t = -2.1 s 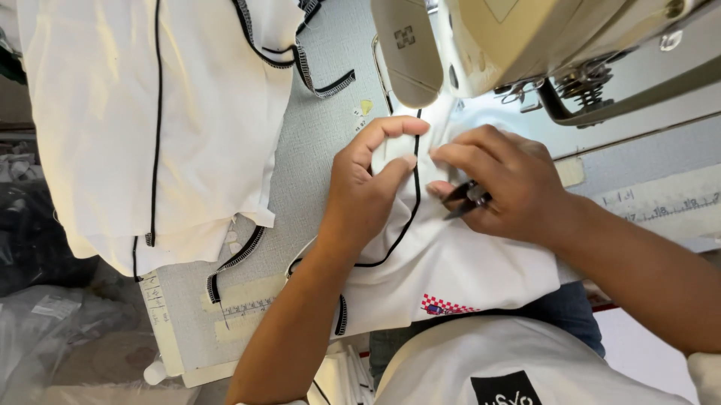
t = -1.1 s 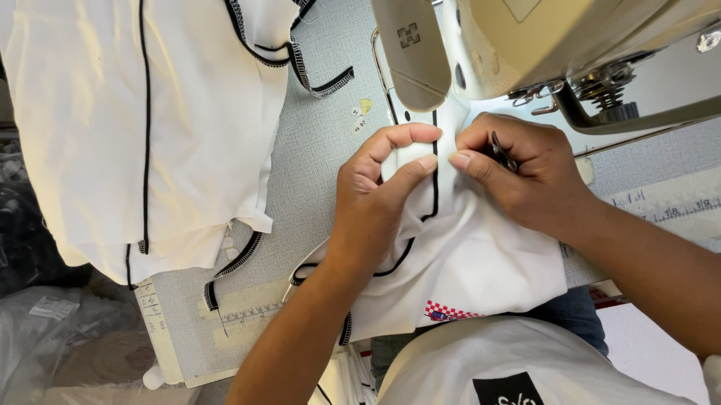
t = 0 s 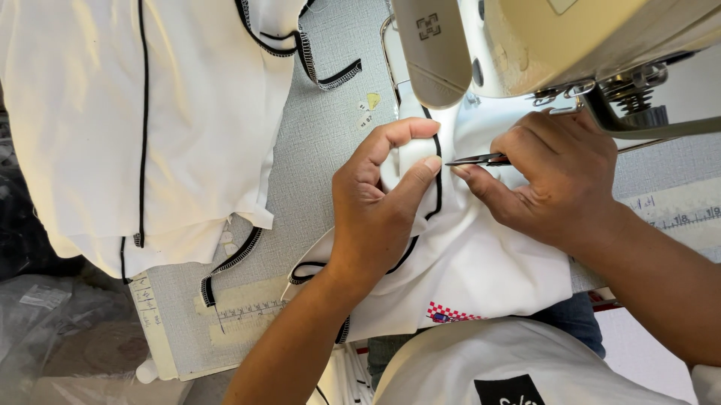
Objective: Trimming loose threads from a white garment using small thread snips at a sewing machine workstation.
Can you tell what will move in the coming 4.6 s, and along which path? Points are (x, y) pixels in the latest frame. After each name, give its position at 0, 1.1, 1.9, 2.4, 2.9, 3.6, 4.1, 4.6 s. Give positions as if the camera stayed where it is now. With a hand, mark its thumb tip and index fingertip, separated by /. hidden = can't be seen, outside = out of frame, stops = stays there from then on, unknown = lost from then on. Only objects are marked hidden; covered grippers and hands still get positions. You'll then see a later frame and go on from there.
white Hello Kitty garment with black piping: (451, 242) (450, 244) (448, 242) (451, 243) (451, 245) (472, 310) (380, 220) (309, 190)
small black thread snips: (487, 160) (482, 161) (479, 161) (482, 165) (494, 152) (503, 230) outside hidden
left hand: (430, 161)/(435, 135) (430, 163)/(436, 135) (424, 164)/(430, 133) (429, 167)/(440, 136) (428, 161)/(434, 134) (452, 300)/(465, 271) outside/(145, 16) (407, 198)/(367, 126)
right hand: (461, 160)/(507, 162) (460, 158)/(510, 169) (455, 160)/(511, 171) (456, 165)/(508, 172) (465, 157)/(500, 156) (470, 260)/(428, 242) (705, 143)/outside (450, 259)/(416, 248)

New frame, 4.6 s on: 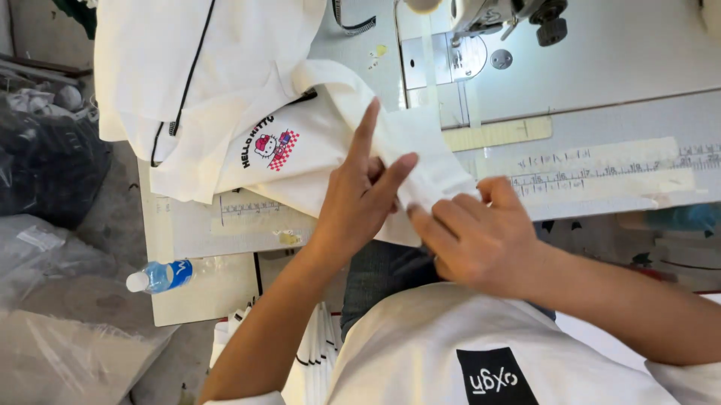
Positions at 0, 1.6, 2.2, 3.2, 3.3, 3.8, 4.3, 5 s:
white Hello Kitty garment with black piping: (327, 146) (313, 165) (317, 150) (324, 138) (323, 138) (317, 141) (333, 134) (324, 139)
small black thread snips: hidden (687, 121) (464, 133) (467, 120) (468, 120) (461, 145) (441, 176) (450, 163)
left hand: (413, 163)/(382, 102) (382, 154)/(378, 126) (398, 113)/(393, 84) (405, 115)/(387, 57) (407, 112)/(388, 57) (401, 84)/(391, 55) (357, 86)/(369, 46) (396, 110)/(346, 36)
right hand: (447, 217)/(417, 207) (660, 114)/(655, 84) (437, 138)/(432, 140) (436, 117)/(436, 123) (438, 118)/(437, 125) (429, 141)/(433, 147) (454, 168)/(437, 162) (455, 169)/(442, 152)

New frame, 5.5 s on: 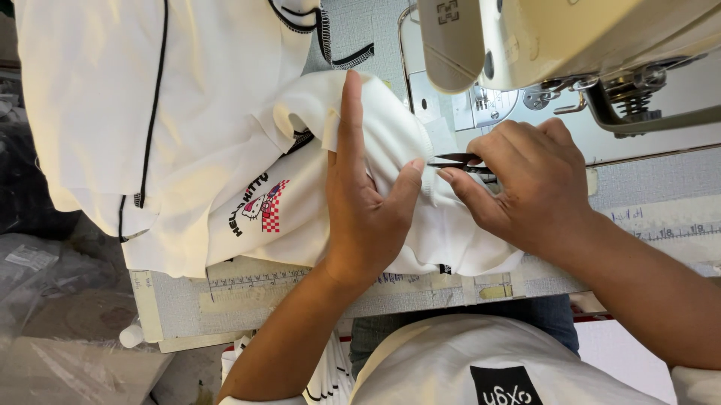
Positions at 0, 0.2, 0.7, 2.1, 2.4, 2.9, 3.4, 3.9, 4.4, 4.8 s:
white Hello Kitty garment with black piping: (321, 186) (322, 187) (321, 187) (322, 181) (323, 180) (319, 179) (341, 171) (355, 193) (368, 199) (248, 347)
small black thread snips: (465, 163) (467, 160) (463, 163) (503, 185) (484, 202) (513, 187) (471, 279) (544, 285) (516, 178) (581, 341)
left hand: (413, 160)/(350, 78) (411, 158)/(347, 80) (415, 163)/(358, 80) (422, 171)/(384, 95) (422, 176)/(401, 107) (422, 169)/(385, 90) (376, 207)/(272, 96) (421, 229)/(397, 170) (283, 156)/(278, 145) (215, 176)/(213, 157)
right hand: (445, 166)/(479, 161) (448, 165)/(481, 158) (447, 164)/(478, 161) (457, 159)/(450, 161) (453, 161)/(447, 166) (467, 151)/(462, 164) (455, 261)/(452, 259) (543, 270)/(506, 222) (511, 186)/(529, 123) (531, 328)/(510, 322)

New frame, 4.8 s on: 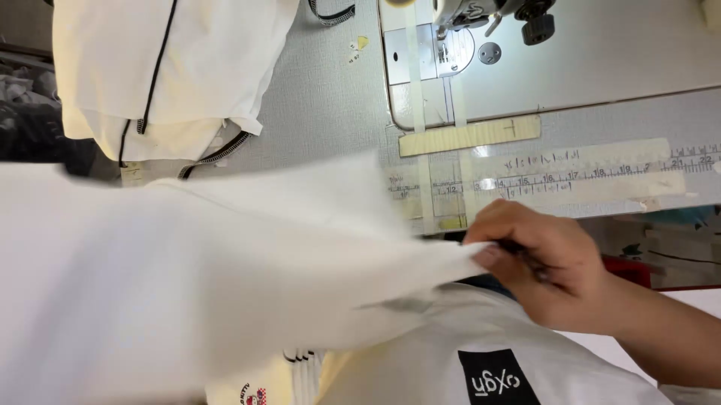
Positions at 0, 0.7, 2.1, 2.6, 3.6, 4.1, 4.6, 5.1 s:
white Hello Kitty garment with black piping: (237, 270) (306, 144) (318, 134) (314, 140) (314, 140) (314, 140) (325, 121) (329, 121)
small black thread snips: (527, 259) (494, 175) (476, 169) (485, 163) (507, 194) (509, 187) (466, 189) (496, 115)
left hand: (225, 109)/(225, 92) (417, 104)/(426, 54) (420, 113)/(413, 54) (421, 113)/(418, 51) (441, 136)/(417, 47) (431, 105)/(398, 72) (422, 71)/(409, 91) (441, 100)/(448, 79)
right hand: (487, 252)/(469, 248) (482, 171)/(464, 124) (477, 148)/(442, 120) (478, 137)/(447, 120) (487, 163)/(457, 161) (489, 158)/(463, 160) (475, 180)/(432, 143) (460, 108)/(463, 104)

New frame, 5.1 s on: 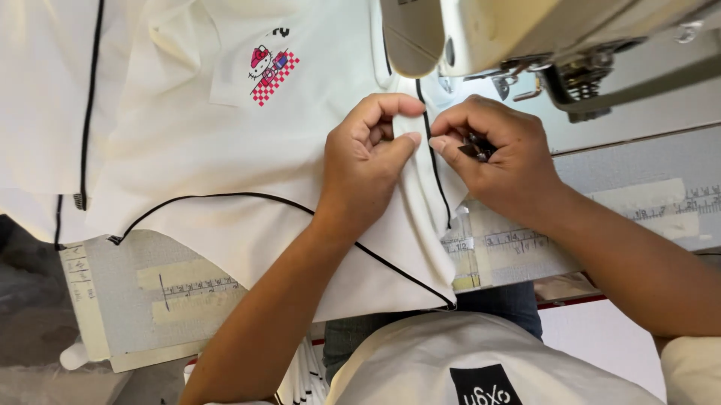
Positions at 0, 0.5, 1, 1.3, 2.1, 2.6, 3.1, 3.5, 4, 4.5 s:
white Hello Kitty garment with black piping: (293, 152) (300, 161) stops
small black thread snips: (475, 147) (485, 142) (465, 145) (460, 142) (465, 139) (465, 149) (479, 144) (490, 128) (480, 135) (475, 142)
right hand: (435, 140)/(438, 137) (443, 137)/(443, 145) (445, 160)/(445, 129) (448, 149)/(448, 129) (451, 145)/(450, 127) (452, 151)/(459, 142) (438, 134)/(445, 143) (457, 131)/(454, 137) (447, 138)/(448, 147) (441, 144)/(446, 153)

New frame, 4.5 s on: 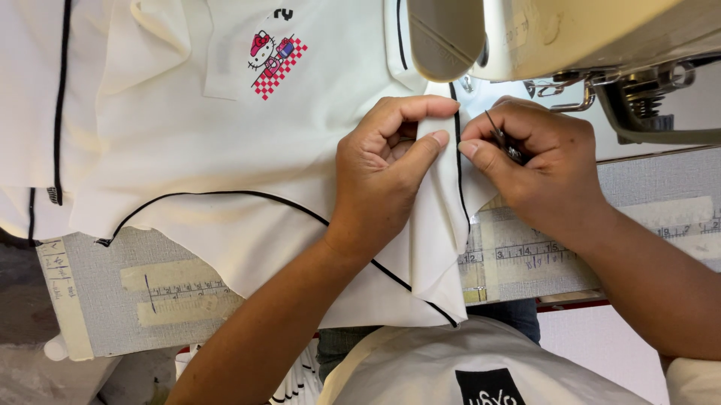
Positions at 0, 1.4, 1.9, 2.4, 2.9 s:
small black thread snips: (505, 141) (515, 150) (474, 176) (512, 162) (520, 145)
right hand: (465, 140)/(471, 150) (470, 130)/(469, 140) (489, 144)/(464, 143) (484, 137)/(474, 150) (475, 134)/(477, 146)

